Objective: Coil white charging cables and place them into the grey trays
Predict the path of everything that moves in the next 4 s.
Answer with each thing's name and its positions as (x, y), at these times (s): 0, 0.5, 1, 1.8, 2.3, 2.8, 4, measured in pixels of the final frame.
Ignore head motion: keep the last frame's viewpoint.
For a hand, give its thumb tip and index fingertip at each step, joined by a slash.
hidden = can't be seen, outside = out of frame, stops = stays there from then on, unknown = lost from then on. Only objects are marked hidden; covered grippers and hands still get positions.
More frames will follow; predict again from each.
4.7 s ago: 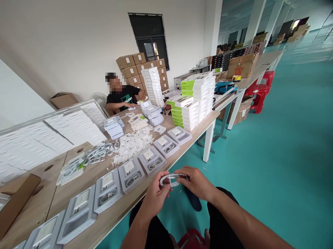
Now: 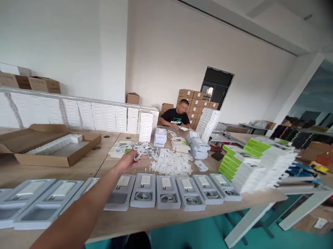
white charging cable: (137, 154) (159, 180) (202, 232) (204, 226) (204, 230) (203, 233) (199, 239)

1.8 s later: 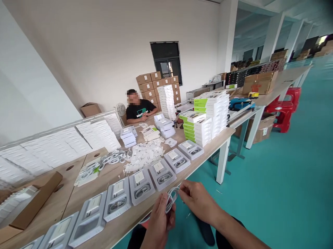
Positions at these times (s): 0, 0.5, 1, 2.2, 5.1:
white charging cable: (171, 199) (173, 200) (171, 205) (174, 208) (92, 241)
left hand: (167, 192)/(172, 204) (169, 193)/(174, 204) (173, 204)/(171, 202) (173, 207)/(180, 211) (89, 240)/(90, 233)
right hand: (180, 187)/(184, 197) (175, 192)/(175, 204) (180, 203)/(174, 196) (177, 199)/(178, 206) unknown

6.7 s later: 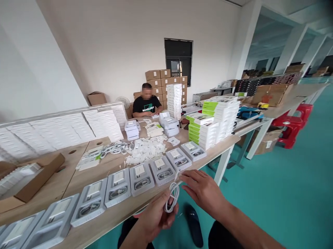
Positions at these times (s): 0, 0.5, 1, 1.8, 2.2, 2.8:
left hand: (169, 188)/(170, 202) (172, 188)/(175, 203) (172, 191)/(174, 202) (166, 190)/(168, 190) (166, 192)/(168, 195) (167, 192)/(169, 184)
right hand: (186, 184)/(179, 177) (180, 187)/(183, 195) (177, 196)/(175, 199) (180, 193)/(176, 193) (182, 186)/(182, 195) (174, 183)/(173, 192)

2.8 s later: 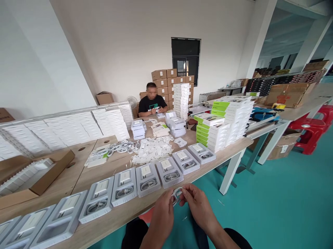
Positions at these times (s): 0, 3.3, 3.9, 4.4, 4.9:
white charging cable: (177, 195) (58, 230) stops
white charging cable: hidden hidden (94, 147) (180, 181) (184, 190)
left hand: (175, 195)/(177, 187) (106, 153)/(104, 150) (95, 141)/(97, 143) (171, 178)/(173, 182) (174, 187)/(178, 200)

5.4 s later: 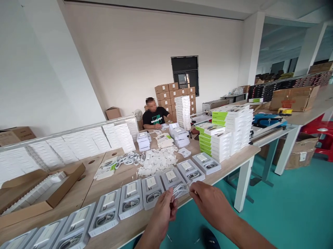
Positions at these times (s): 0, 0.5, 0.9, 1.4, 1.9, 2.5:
white charging cable: (180, 191) (178, 197) (178, 195) (180, 198) (180, 205) (177, 203)
left hand: (174, 188)/(173, 202) (175, 190)/(178, 200) (173, 189)/(176, 198) (179, 197)/(180, 192) (181, 199)/(181, 204) (176, 194)/(178, 203)
right hand: (194, 189)/(196, 199) (184, 187)/(184, 195) (187, 192)/(182, 183) (195, 198)/(184, 192) (189, 195)/(183, 198) (183, 194)/(184, 200)

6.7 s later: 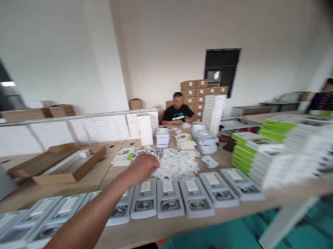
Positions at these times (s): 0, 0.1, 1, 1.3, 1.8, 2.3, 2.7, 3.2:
white charging cable: (161, 174) (188, 201) (233, 243) (232, 238) (226, 238) (223, 238) (225, 230) (219, 226)
left hand: (156, 166)/(160, 171) (184, 189)/(188, 199) (229, 238)/outside (227, 234)/outside (222, 224)/(220, 236) (221, 227)/(223, 238) (229, 236)/(222, 216) (221, 229)/(222, 232)

